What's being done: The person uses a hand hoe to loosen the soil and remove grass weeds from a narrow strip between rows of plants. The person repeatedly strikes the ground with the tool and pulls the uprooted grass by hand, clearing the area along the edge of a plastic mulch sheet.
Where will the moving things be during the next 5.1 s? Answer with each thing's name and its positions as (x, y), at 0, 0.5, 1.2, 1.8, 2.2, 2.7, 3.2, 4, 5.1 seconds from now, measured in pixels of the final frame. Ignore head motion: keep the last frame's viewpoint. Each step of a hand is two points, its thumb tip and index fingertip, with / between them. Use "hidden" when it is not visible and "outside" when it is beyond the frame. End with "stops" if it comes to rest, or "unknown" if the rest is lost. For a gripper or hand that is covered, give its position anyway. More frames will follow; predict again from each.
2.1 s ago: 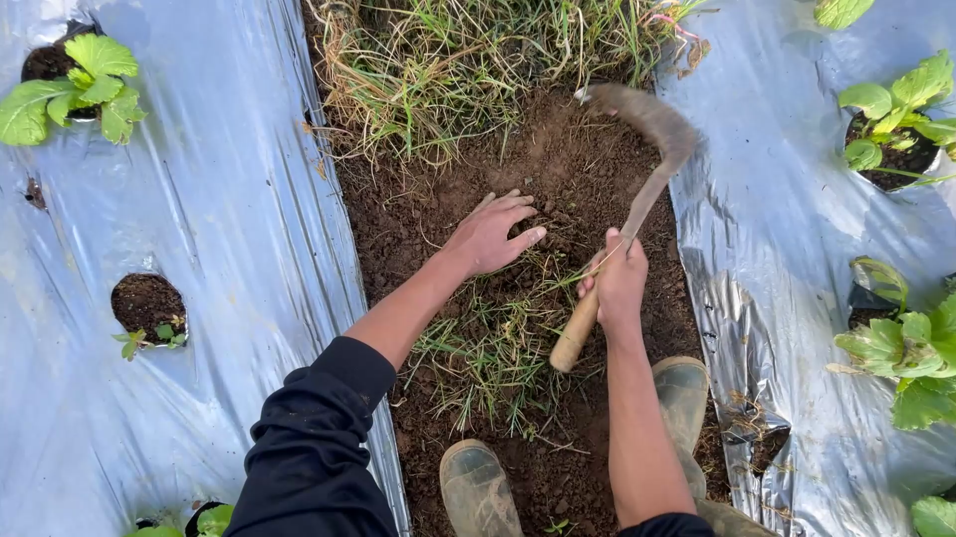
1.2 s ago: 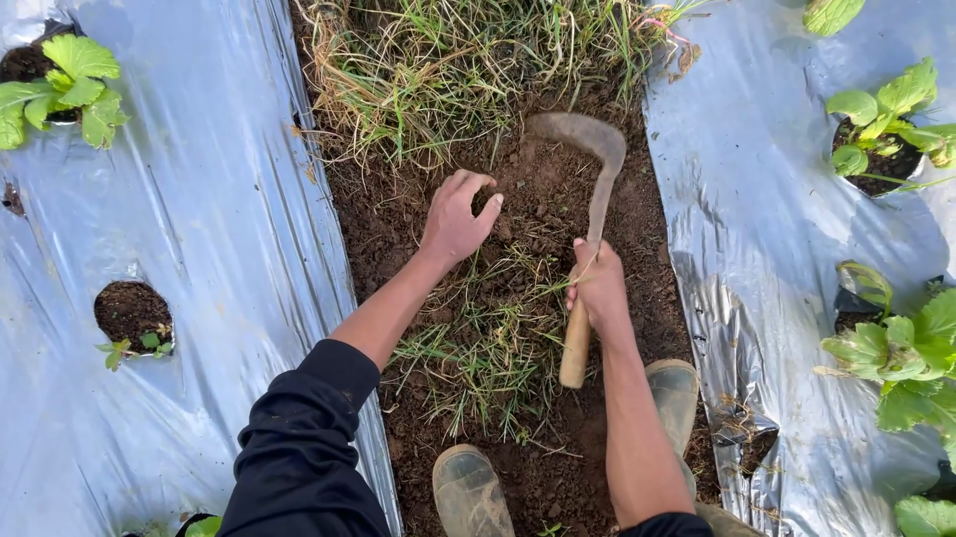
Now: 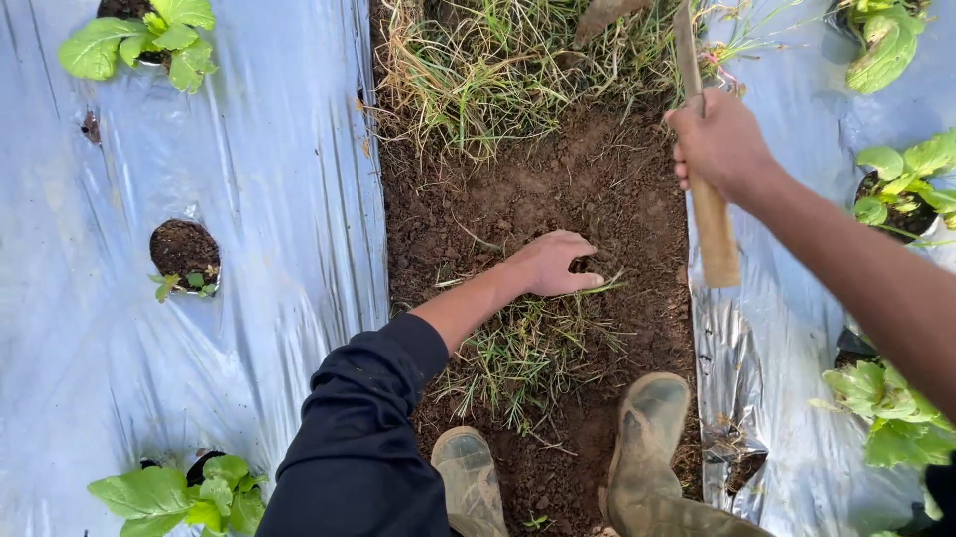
curved hand hoe with wooden handle: (692, 82) (666, 173) (645, 191) (660, 198) (647, 192) (625, 194) (661, 186) (632, 202) (649, 216)
left hand: (602, 281)/(596, 249) (551, 223)/(534, 184) (550, 227)/(520, 184) (538, 235)/(523, 184) (542, 231)/(524, 182) (542, 231)/(525, 183) (538, 234)/(523, 183) (536, 233)/(525, 183) (541, 211)/(520, 215)
right hand: (669, 114)/(676, 122) (650, 194)/(640, 204) (626, 211)/(618, 221) (640, 220)/(630, 230) (628, 211)/(625, 221) (610, 209)/(606, 218) (635, 205)/(629, 215) (616, 224)/(611, 234) (635, 237)/(628, 248)

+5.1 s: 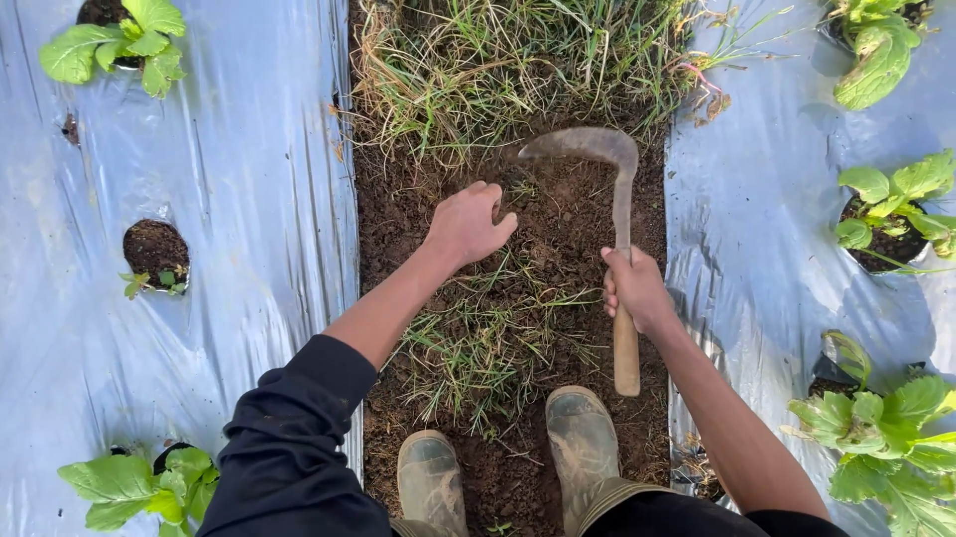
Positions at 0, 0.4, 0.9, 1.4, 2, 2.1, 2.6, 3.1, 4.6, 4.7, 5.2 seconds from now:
curved hand hoe with wooden handle: (623, 231) (580, 285) (616, 219) (591, 221) (608, 201) (623, 185) (584, 210) (593, 208) (580, 211) (587, 222) (587, 219)
left hand: (513, 221)/(492, 224) (499, 200)/(484, 169) (530, 257)/(517, 232) (495, 250)/(476, 207) (492, 260)/(474, 211) stops
right hand: (606, 252)/(600, 262) (577, 314)/(572, 320) (597, 236)/(593, 248) (574, 235)/(574, 249) (588, 216)/(587, 226) (600, 196)/(599, 207) (569, 225)/(567, 235) (578, 228)/(575, 238) (564, 229)/(559, 242) (571, 242)/(567, 253) (571, 236)/(571, 249)

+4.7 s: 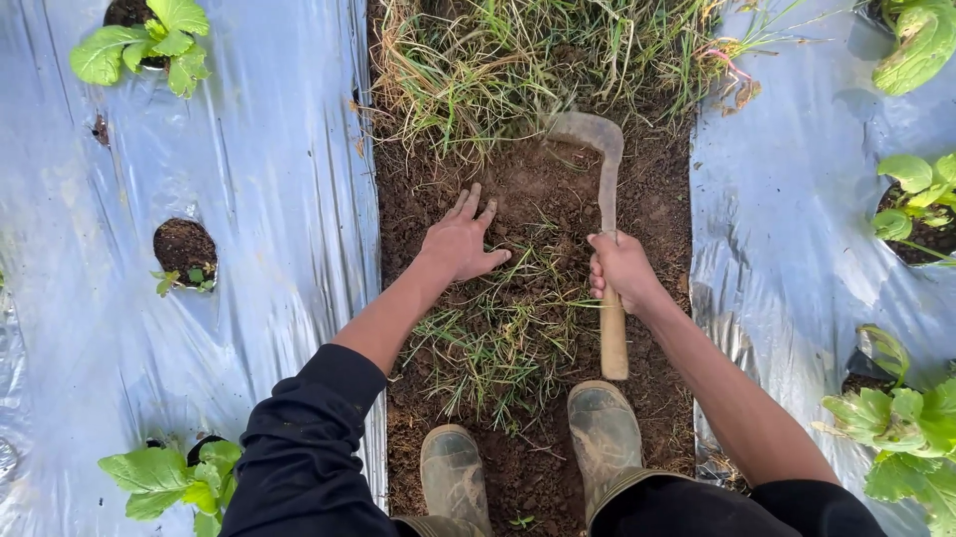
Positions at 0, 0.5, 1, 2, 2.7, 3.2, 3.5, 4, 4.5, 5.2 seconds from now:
curved hand hoe with wooden handle: (608, 216) (608, 213) (600, 185) (610, 222) (677, 219) (623, 282) (668, 227) (662, 216) (650, 182) (671, 159)
left hand: (512, 255)/(493, 206) (515, 257)/(493, 207) (512, 258)/(494, 207) (506, 249)/(493, 204) (543, 259)/(536, 239) (542, 240)/(526, 208) (577, 288)/(560, 259) (564, 149)/(585, 93) (518, 125)/(512, 121) (514, 119)/(510, 123)
right hand: (592, 236)/(588, 247) (592, 231)/(592, 244) (587, 204)/(584, 217) (598, 247)/(593, 256) (648, 249)/(643, 250) (620, 317)/(615, 319) (648, 254)/(649, 260) (639, 242)/(641, 248) (626, 210)/(628, 216) (633, 189)/(632, 190)

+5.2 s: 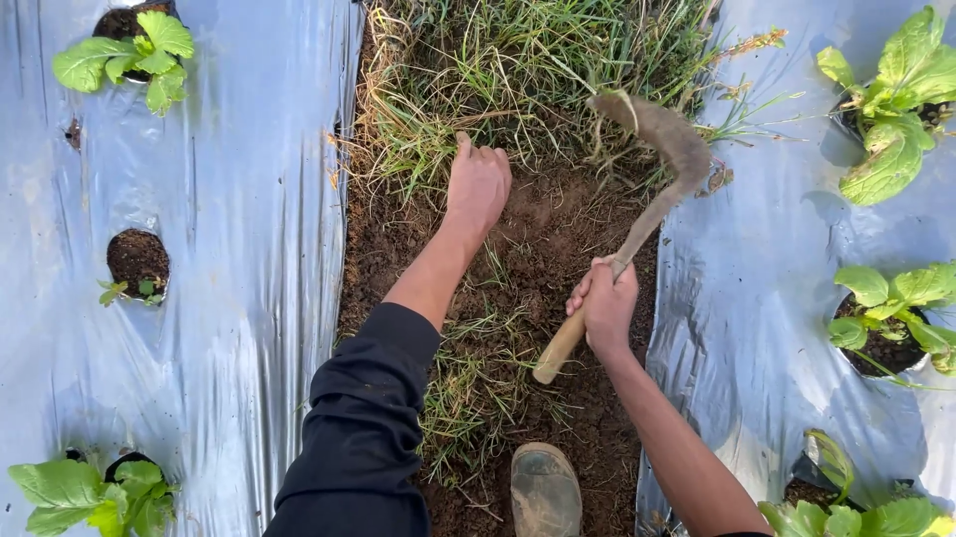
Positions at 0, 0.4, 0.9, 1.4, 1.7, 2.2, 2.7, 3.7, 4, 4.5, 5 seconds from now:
curved hand hoe with wooden handle: (635, 239) (628, 242) (601, 261) (599, 249) (618, 238) (596, 268) (597, 292) (617, 258) (600, 277) (586, 263) (599, 309)
left hand: (491, 174)/(487, 176) (493, 176)/(487, 181) (491, 177)/(485, 182) (494, 175)/(489, 182) (490, 176)/(485, 184) (481, 174)/(475, 182) (484, 185)/(480, 176) (490, 226)/(490, 212) (489, 227)/(486, 212) (466, 238)/(463, 220) (494, 269)/(494, 234)
right hand: (595, 261)/(594, 263) (590, 264)/(588, 263) (578, 283)/(574, 295) (576, 274)/(578, 277) (591, 256)/(591, 259) (575, 294)/(570, 296) (574, 321)/(571, 327) (592, 283)/(592, 286) (578, 301)/(575, 304) (564, 290)/(563, 294) (581, 336)/(580, 341)

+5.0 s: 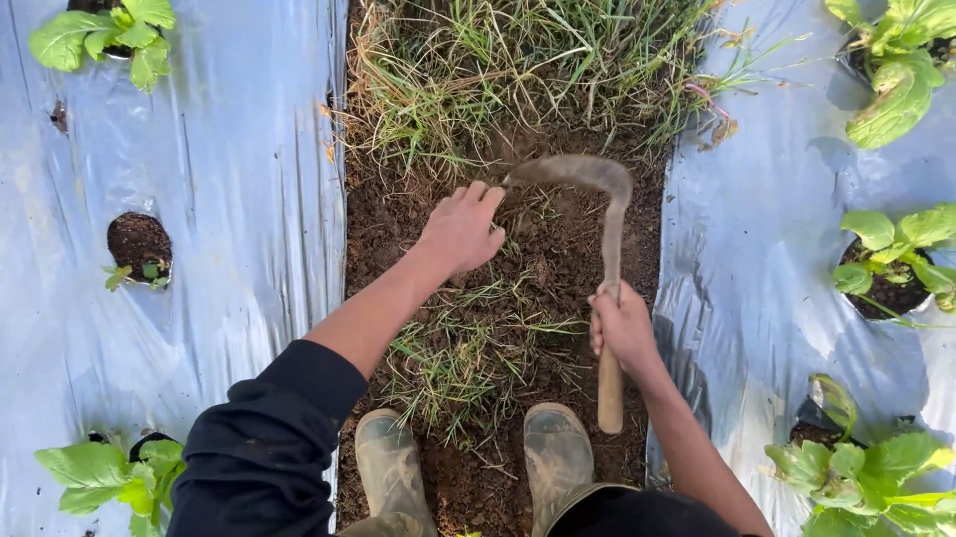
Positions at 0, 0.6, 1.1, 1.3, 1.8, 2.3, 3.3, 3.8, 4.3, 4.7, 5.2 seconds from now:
curved hand hoe with wooden handle: (611, 268) (595, 311) (614, 237) (595, 248) (581, 221) (589, 206) (537, 220) (549, 224) (553, 216) (549, 216) (570, 185)
left hand: (503, 235)/(501, 199) (517, 220)/(505, 183) (570, 272)/(565, 243) (507, 181)/(538, 134) (428, 131)/(415, 130) (423, 132)/(419, 129) (412, 128)/(412, 124) (416, 129)/(417, 128) (416, 133)/(418, 123) (409, 129)/(413, 126) (459, 147)/(457, 123)
right hand: (594, 297)/(593, 301) (585, 346)/(578, 343) (595, 262)/(599, 264) (579, 269)/(574, 270) (553, 257)/(558, 253) (549, 234)/(557, 234) (513, 263)/(513, 255) (525, 266)/(527, 263) (531, 247)/(536, 245) (526, 246)/(528, 244) (555, 226)/(558, 224)

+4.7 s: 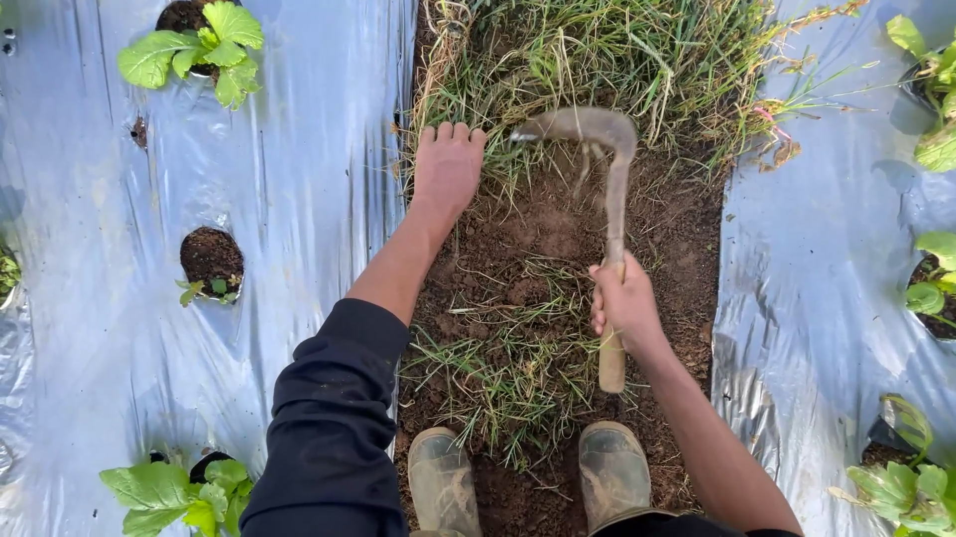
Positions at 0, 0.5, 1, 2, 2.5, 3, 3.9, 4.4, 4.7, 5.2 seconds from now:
curved hand hoe with wooden handle: (615, 239) (631, 209) (632, 216) (642, 222) (639, 215) (627, 230) (641, 239) (632, 221) (620, 226) (627, 237)
left hand: (467, 153)/(470, 150) (514, 170)/(513, 147) (513, 174)/(496, 181) (504, 211)/(495, 213) (487, 218)/(480, 216) (491, 221)/(481, 214) (497, 214)/(487, 203) (490, 211)/(485, 202) (494, 213)/(492, 204) (478, 213)/(474, 204)
right hand: (592, 268)/(592, 267) (616, 248)/(618, 246) (620, 249)/(622, 253) (628, 253)/(630, 257) (624, 249)/(622, 248) (618, 266)/(617, 265) (633, 272)/(633, 276) (622, 257)/(621, 259) (611, 259)/(611, 261) (624, 275)/(623, 276)

